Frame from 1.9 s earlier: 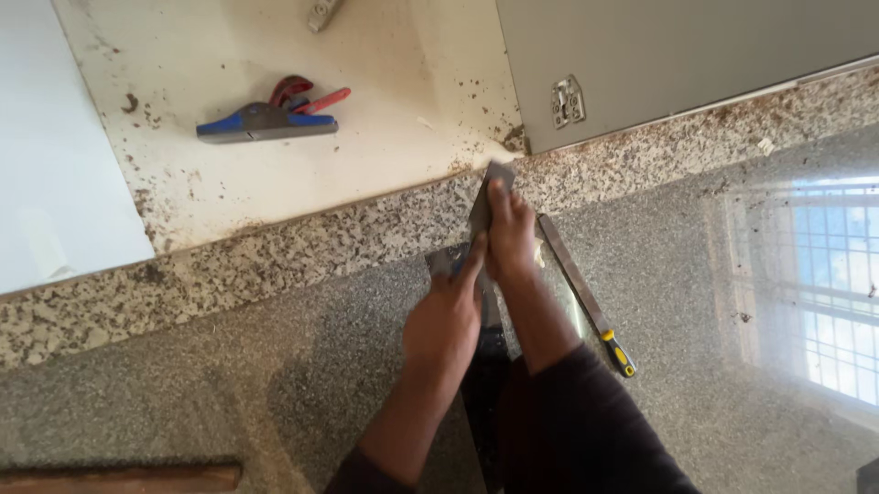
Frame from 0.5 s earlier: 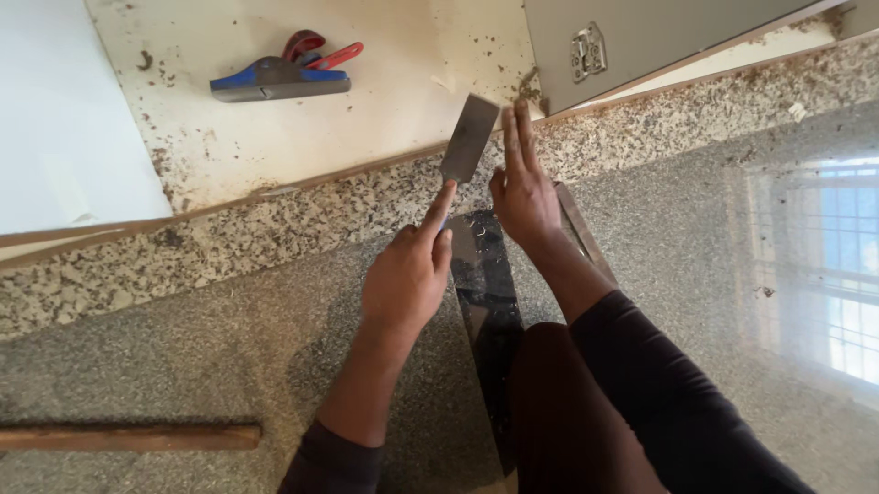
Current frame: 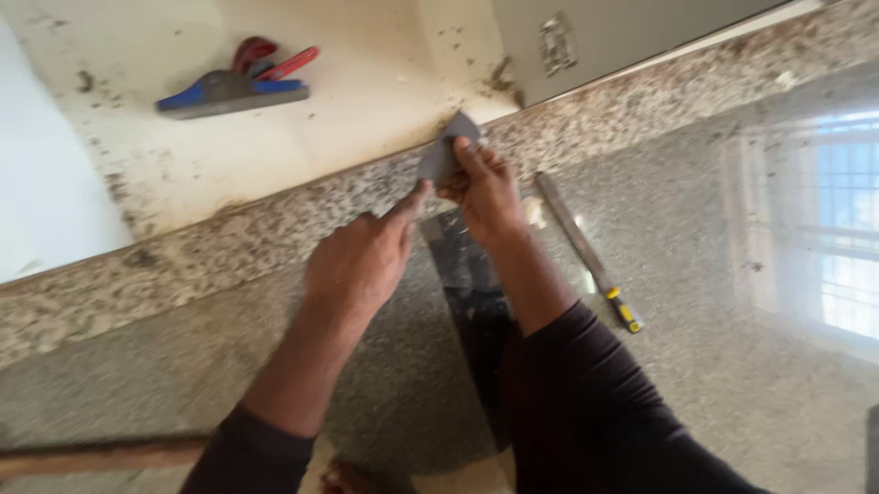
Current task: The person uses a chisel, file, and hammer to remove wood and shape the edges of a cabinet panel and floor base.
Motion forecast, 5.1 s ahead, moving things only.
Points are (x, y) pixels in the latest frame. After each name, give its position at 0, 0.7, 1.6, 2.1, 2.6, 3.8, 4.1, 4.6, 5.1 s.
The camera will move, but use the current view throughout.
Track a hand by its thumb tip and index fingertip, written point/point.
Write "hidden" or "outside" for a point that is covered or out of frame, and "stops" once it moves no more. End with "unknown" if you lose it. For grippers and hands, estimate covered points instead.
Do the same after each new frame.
wide wood chisel with blue-banded handle: (433, 172) (436, 168) (337, 173) (284, 244) (304, 243) (294, 239) (287, 243) (220, 264) (258, 254)
left hand: (411, 229)/(423, 185) (409, 212)/(426, 169) (368, 218)/(353, 196) (257, 235)/(280, 232) (247, 229)/(272, 222) (225, 228)/(258, 228) (217, 239)/(247, 236) (189, 250)/(223, 243) (191, 249)/(221, 248)
right hand: (467, 141)/(455, 151) (462, 140)/(451, 146) (410, 218)/(393, 194) (355, 268)/(330, 239) (333, 271)/(312, 241) (305, 276)/(287, 248) (313, 275)/(292, 250) (290, 289)/(262, 260) (292, 285)/(267, 256)

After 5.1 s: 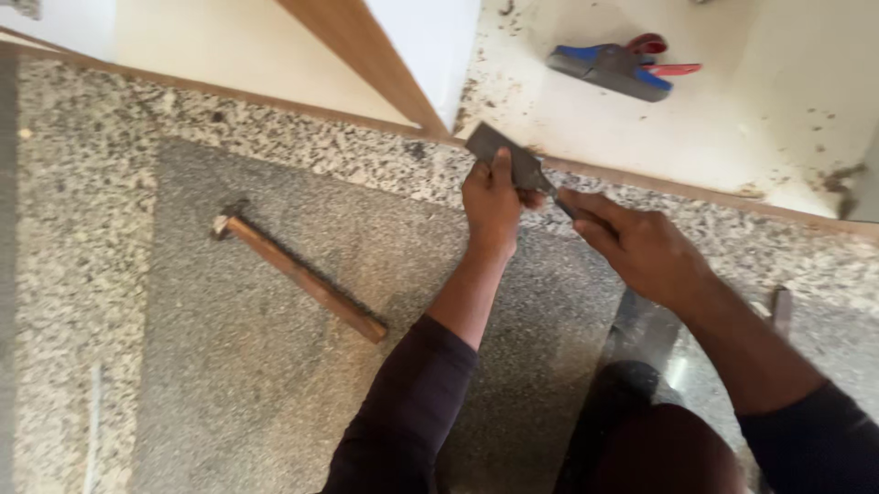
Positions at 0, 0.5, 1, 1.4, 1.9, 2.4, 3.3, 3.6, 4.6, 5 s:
wide wood chisel with blue-banded handle: (538, 181) (521, 197) (462, 220) (436, 289) (435, 317) (403, 260) (453, 157) (485, 147) (466, 134) (473, 140)
left hand: (489, 148)/(506, 161) (526, 180)/(532, 194) (468, 302)/(437, 269) (432, 364)/(424, 336) (431, 395)/(421, 371) (401, 349)/(378, 302) (382, 291)/(388, 217) (474, 234)/(473, 168) (483, 219)/(459, 161) (518, 200)/(479, 139)
right hand: (560, 220)/(550, 186) (553, 257)/(545, 240) (501, 166)/(538, 116) (488, 113)/(486, 108) (642, 34)/(624, 44) (487, 227)/(476, 243) (499, 127)/(475, 148) (493, 121)/(463, 134) (494, 116)/(455, 121) (495, 114)/(455, 122)

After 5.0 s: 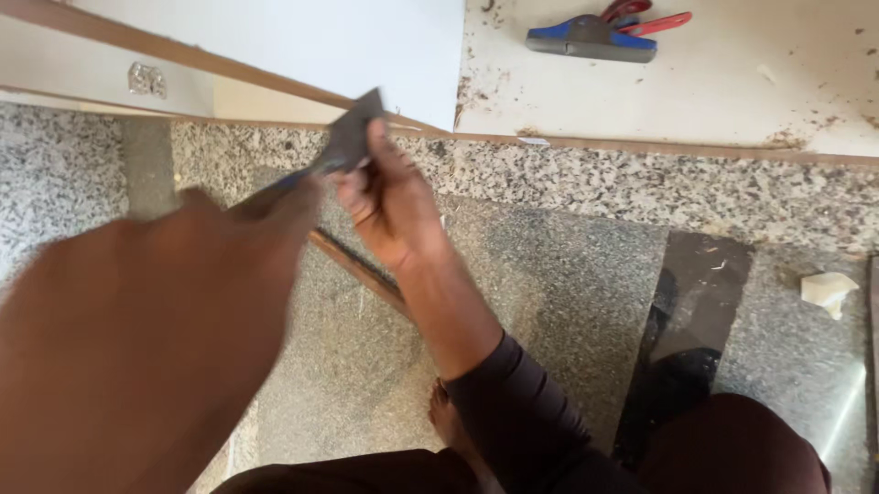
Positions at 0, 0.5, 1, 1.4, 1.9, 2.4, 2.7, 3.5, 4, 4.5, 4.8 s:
wide wood chisel with blue-banded handle: (327, 161) (379, 154) (365, 163) (383, 155) (368, 167) (437, 151) (422, 148) (464, 143) (443, 147) (460, 149) (455, 155)
left hand: (276, 228)/(279, 171) (314, 230)/(297, 196) (315, 231)/(331, 174) (333, 239)/(334, 201) (340, 225)/(345, 190) (401, 206)/(392, 172) (404, 209)/(388, 195) (421, 209)/(397, 204) (418, 202)/(410, 173) (424, 207)/(401, 205) (422, 204)/(416, 180)
right hand: (399, 118)/(361, 135) (406, 121)/(374, 130) (420, 128)/(383, 138) (432, 130)/(397, 140) (435, 127)/(393, 140) (452, 123)/(417, 133) (462, 135)/(425, 141) (476, 130)/(438, 133) (478, 134)/(443, 140) (474, 146)/(446, 152) (475, 146)/(446, 155)

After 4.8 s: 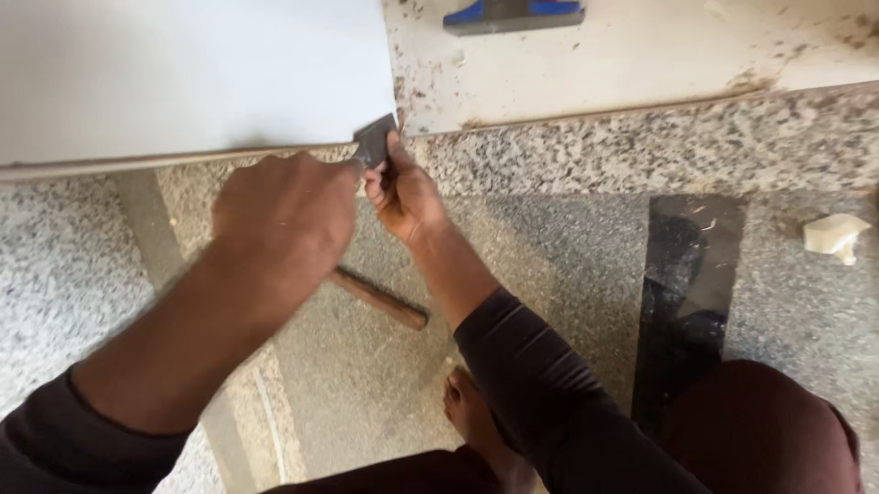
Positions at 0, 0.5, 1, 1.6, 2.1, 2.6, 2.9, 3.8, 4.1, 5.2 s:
wide wood chisel with blue-banded handle: (367, 154) (251, 284) (139, 306) (132, 348) (409, 244) outside outside outside (853, 120) outside
left hand: (329, 214)/(324, 189) (230, 389)/(195, 338) (174, 431)/(120, 358) outside/(155, 414) (461, 381)/(481, 324) (783, 151)/(870, 163) outside outside outside outside
right hand: (393, 139)/(367, 154) (363, 202)/(365, 118) (333, 232)/(320, 175) (724, 261)/(720, 155) (515, 430)/(547, 277) outside unknown

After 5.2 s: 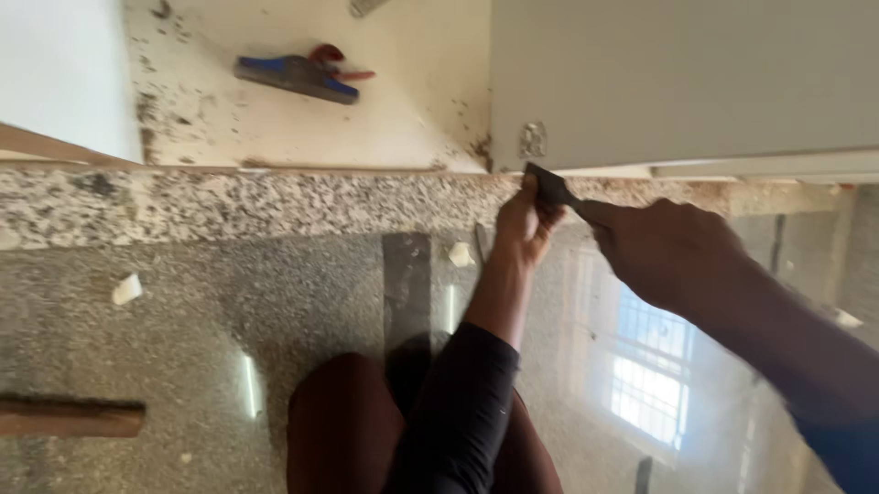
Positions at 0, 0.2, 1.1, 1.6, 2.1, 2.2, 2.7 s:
wide wood chisel with blue-banded handle: (564, 198) (544, 191) (571, 220) (618, 266) (831, 308) outside outside
left hand: (517, 165)/(534, 166) (517, 169)/(533, 173) (500, 183)/(494, 178) (556, 195)/(541, 190) (614, 202)/(613, 155) (682, 207)/(683, 158) outside
right hand: (589, 222)/(580, 203) (573, 217)/(562, 198) (615, 267)/(601, 235) (674, 359)/(676, 308) (814, 404)/(861, 366) (848, 398)/outside outside

